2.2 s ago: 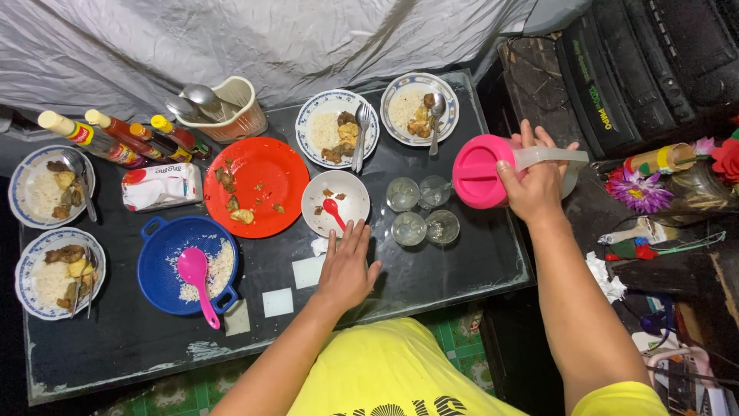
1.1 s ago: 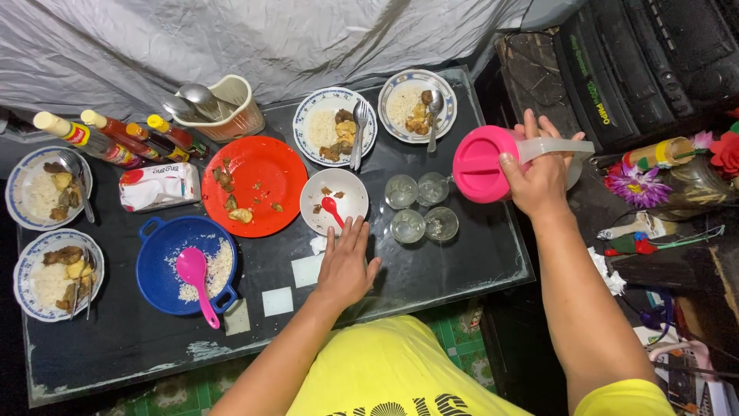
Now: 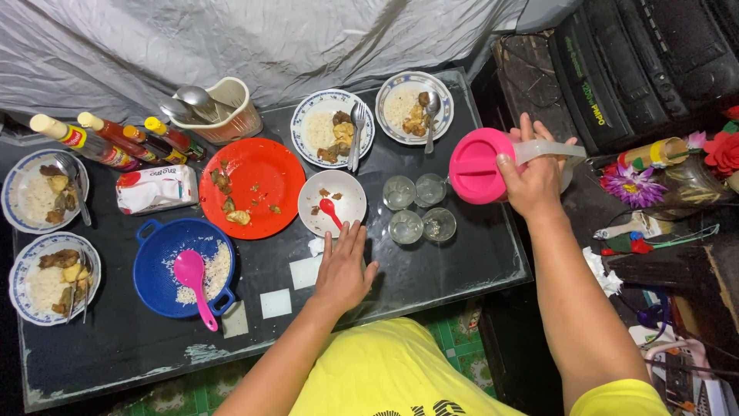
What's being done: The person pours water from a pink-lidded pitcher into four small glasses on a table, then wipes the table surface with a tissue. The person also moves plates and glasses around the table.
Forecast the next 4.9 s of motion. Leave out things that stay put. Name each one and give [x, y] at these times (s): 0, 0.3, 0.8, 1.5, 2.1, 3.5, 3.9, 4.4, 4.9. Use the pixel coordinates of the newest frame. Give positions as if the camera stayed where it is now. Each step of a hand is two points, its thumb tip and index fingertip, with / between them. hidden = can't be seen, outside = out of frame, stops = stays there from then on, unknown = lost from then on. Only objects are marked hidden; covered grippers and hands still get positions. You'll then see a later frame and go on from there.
clear pitcher with pink lid: [505, 165] [502, 166] [510, 162] [511, 180] [512, 211] stops
right hand: [497, 155]/[525, 115] [504, 155]/[529, 117] [537, 148]/[552, 117] [532, 170]/[552, 133] [504, 205]/[532, 162] stops

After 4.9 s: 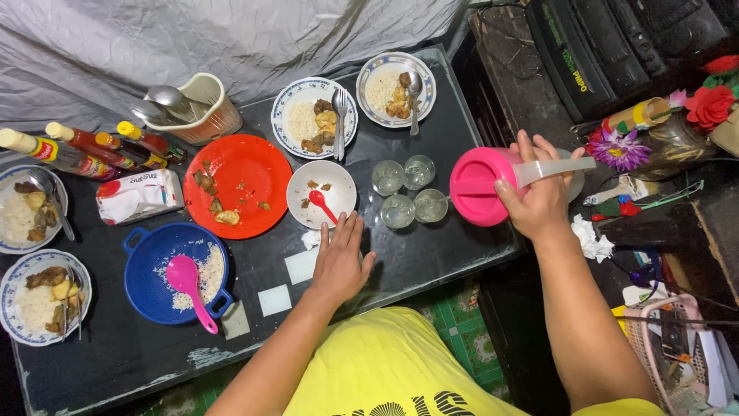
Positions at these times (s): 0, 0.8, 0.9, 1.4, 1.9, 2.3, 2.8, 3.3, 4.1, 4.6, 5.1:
clear pitcher with pink lid: [508, 184] [509, 181] [509, 181] [509, 180] [507, 182] [503, 183] [498, 177] [487, 158] [492, 151] [489, 150] [467, 155]
left hand: [374, 253]/[361, 220] [374, 252]/[361, 220] [374, 252]/[361, 220] [374, 252]/[361, 219] [373, 252]/[360, 219] [370, 251]/[357, 220] [364, 254]/[351, 222] [357, 256]/[345, 223] [353, 255]/[341, 222] stops
right hand: [495, 181]/[522, 131] [497, 179]/[525, 130] [497, 179]/[524, 129] [499, 178]/[526, 129] [496, 179]/[522, 130] [495, 179]/[522, 133] [517, 165]/[537, 132] [475, 148]/[506, 109] [479, 140]/[510, 102] [482, 137]/[512, 101] [450, 146]/[477, 102]

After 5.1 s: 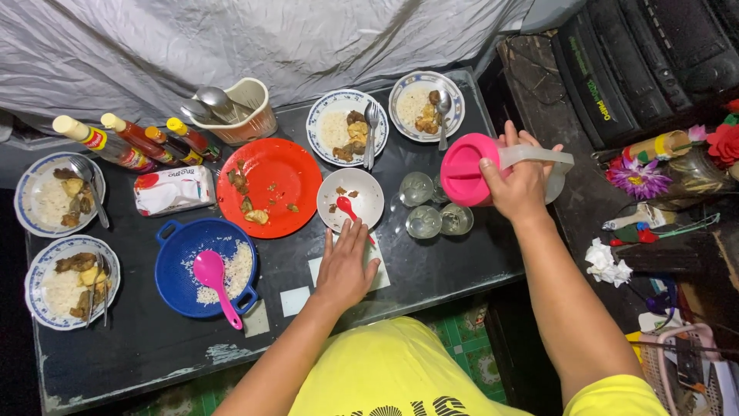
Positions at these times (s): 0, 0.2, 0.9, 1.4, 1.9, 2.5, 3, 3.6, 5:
clear pitcher with pink lid: [498, 171] [494, 170] [494, 167] [493, 166] [493, 182] [495, 202] stops
right hand: [482, 162]/[511, 122] [478, 162]/[505, 121] [477, 157]/[504, 117] [481, 156]/[508, 118] [497, 173]/[521, 138] [484, 196]/[509, 156] [480, 200]/[506, 159] stops

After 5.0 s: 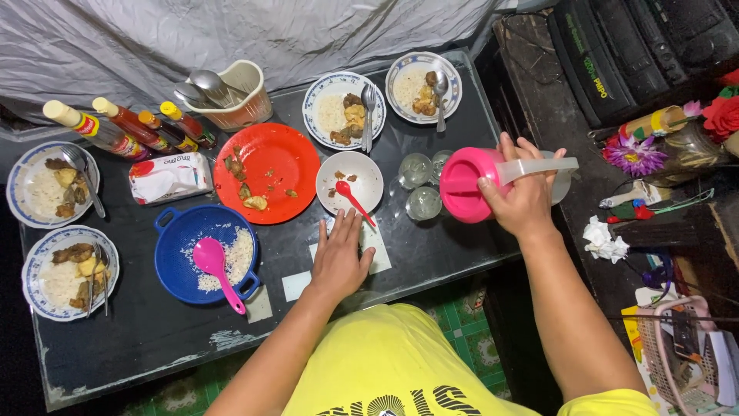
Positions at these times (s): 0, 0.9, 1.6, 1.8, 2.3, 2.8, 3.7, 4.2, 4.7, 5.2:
clear pitcher with pink lid: [498, 183] [497, 182] [498, 156] [494, 153] [489, 149] [489, 150] [493, 149] [515, 154] stops
right hand: [477, 181]/[504, 135] [491, 174]/[516, 136] [487, 145]/[517, 111] [478, 142]/[507, 106] [470, 138]/[498, 100] [470, 139]/[498, 101] [481, 137]/[507, 102] [513, 138]/[542, 108] [506, 142]/[535, 111] [504, 139]/[533, 106]

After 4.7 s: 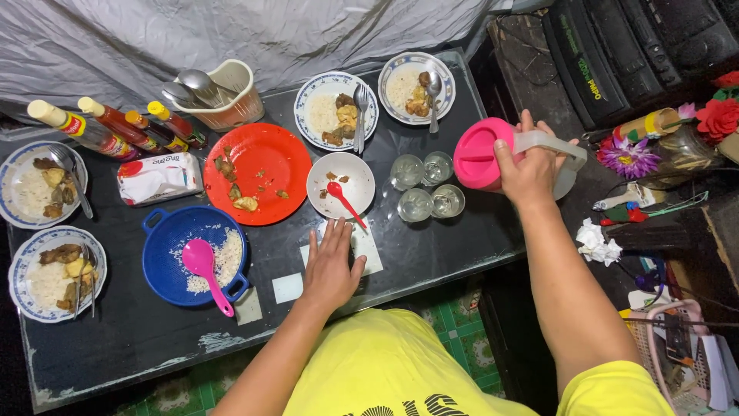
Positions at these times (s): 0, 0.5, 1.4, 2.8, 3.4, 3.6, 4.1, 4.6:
clear pitcher with pink lid: [510, 157] [509, 154] [506, 153] [518, 194] stops
right hand: [496, 143]/[525, 112] [494, 140]/[523, 107] [507, 138]/[532, 111] [500, 185]/[526, 152] [497, 183]/[517, 157] stops

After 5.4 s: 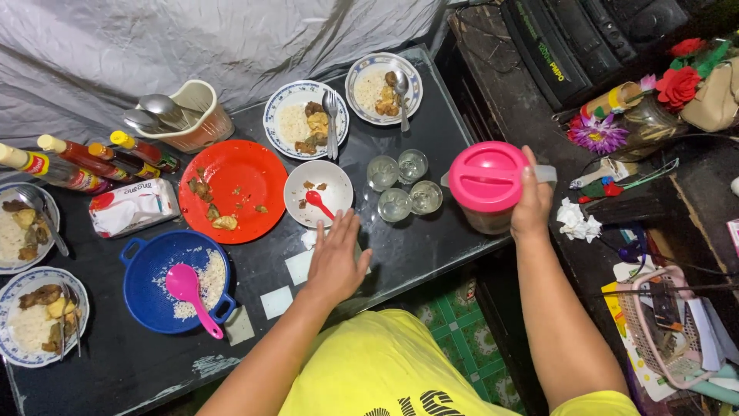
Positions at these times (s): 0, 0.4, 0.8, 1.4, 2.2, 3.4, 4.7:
clear pitcher with pink lid: [491, 185] [500, 184] [506, 190] [506, 198] stops
crumpled white tissue: [309, 239] [309, 239] [309, 239] [309, 239] [309, 239] [292, 250] [288, 271]
left hand: [371, 251]/[360, 218] [445, 244]/[444, 204] [476, 261]/[486, 220] [457, 282]/[468, 244] [331, 282]/[327, 250] [215, 312]/[210, 290] [248, 239]/[239, 240]
right hand: [522, 170]/[521, 149] [556, 174]/[542, 158] [562, 186]/[543, 173] [565, 209]/[542, 189] [436, 258]/[436, 254] [308, 278]/[296, 262] [270, 231]/[276, 218]

